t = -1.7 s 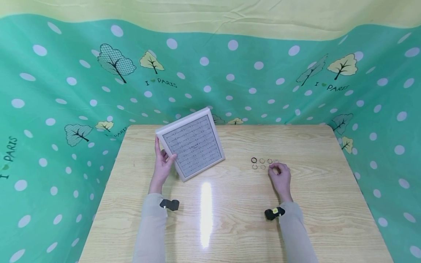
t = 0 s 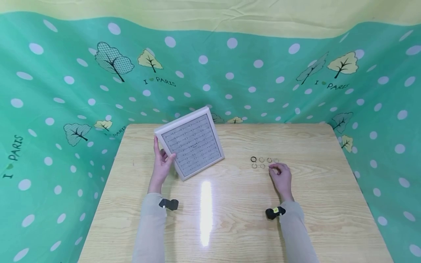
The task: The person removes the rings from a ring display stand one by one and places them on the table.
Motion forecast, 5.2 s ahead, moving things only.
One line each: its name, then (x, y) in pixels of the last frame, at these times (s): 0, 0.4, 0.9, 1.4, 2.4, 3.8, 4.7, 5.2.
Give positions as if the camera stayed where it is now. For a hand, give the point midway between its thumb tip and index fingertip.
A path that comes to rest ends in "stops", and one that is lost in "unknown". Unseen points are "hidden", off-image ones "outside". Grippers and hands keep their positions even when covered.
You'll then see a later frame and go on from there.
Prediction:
right hand: (269, 169) (270, 168) (263, 166) (246, 164) (212, 157) (191, 147) stops

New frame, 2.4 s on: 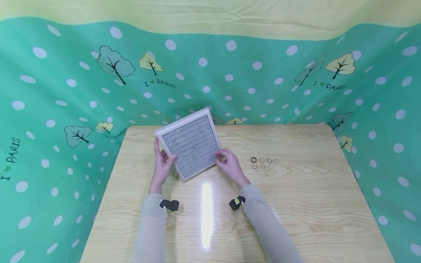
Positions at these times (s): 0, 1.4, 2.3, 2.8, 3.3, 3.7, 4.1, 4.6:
small silver ring: (195, 147) (194, 147) (195, 147) (195, 147) (200, 150) (207, 152) (213, 154) (223, 154)
right hand: (212, 158) (192, 148) (192, 149) (193, 149) (199, 151) (205, 154) (212, 156) (222, 157)

